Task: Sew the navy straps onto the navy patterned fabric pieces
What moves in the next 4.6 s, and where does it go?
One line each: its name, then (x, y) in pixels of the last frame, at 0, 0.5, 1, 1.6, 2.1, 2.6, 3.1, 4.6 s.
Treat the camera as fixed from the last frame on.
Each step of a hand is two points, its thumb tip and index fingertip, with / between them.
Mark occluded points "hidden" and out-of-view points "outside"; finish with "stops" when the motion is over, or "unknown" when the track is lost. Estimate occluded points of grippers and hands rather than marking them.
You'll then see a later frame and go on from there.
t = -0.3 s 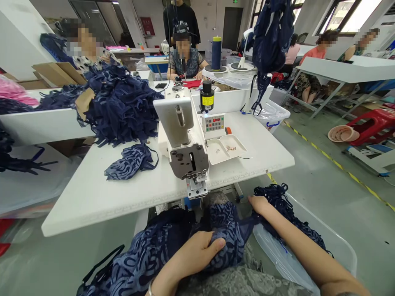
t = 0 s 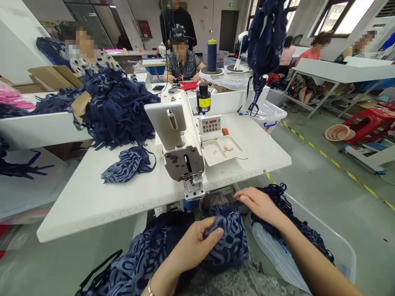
navy patterned bra piece: (225, 238) (213, 254) (198, 215) (205, 216) (206, 215) (205, 214) (204, 239) hidden
left hand: (223, 227)/(217, 241) (213, 227)/(204, 242) (187, 201)/(190, 190) (190, 208)/(197, 192) (189, 207)/(198, 190) (192, 207)/(199, 191) (191, 233)/(171, 211) (212, 230)/(214, 237)
right hand: (242, 197)/(235, 200) (213, 213)/(202, 212) (197, 184)/(199, 185) (191, 173)/(187, 173) (189, 174)/(186, 174) (200, 179)/(200, 186) (222, 220)/(210, 227) (252, 198)/(254, 204)

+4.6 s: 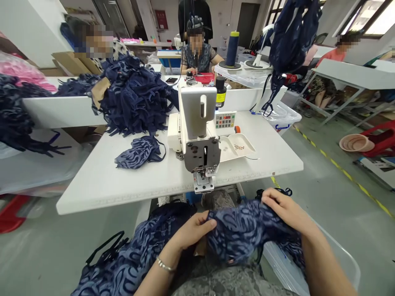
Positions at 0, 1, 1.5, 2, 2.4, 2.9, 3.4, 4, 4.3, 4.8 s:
navy patterned bra piece: (242, 230) (221, 218) (211, 196) (210, 191) (211, 190) (211, 189) (216, 228) (215, 214) (234, 246) (227, 244)
left hand: (219, 224)/(219, 230) (217, 207)/(216, 207) (190, 209)/(205, 190) (195, 207)/(206, 187) (198, 206)/(209, 183) (208, 199)/(208, 185) (208, 220)/(218, 222) (189, 207)/(189, 196) (239, 260)/(224, 234) (228, 223)/(222, 231)
right hand: (262, 198)/(263, 204) (220, 189)/(216, 194) (207, 167)/(203, 170) (204, 165)/(199, 161) (203, 165)/(197, 160) (204, 164)/(201, 164) (206, 207)/(209, 209) (234, 221)/(237, 223) (221, 239)/(227, 240) (231, 204)/(232, 200)

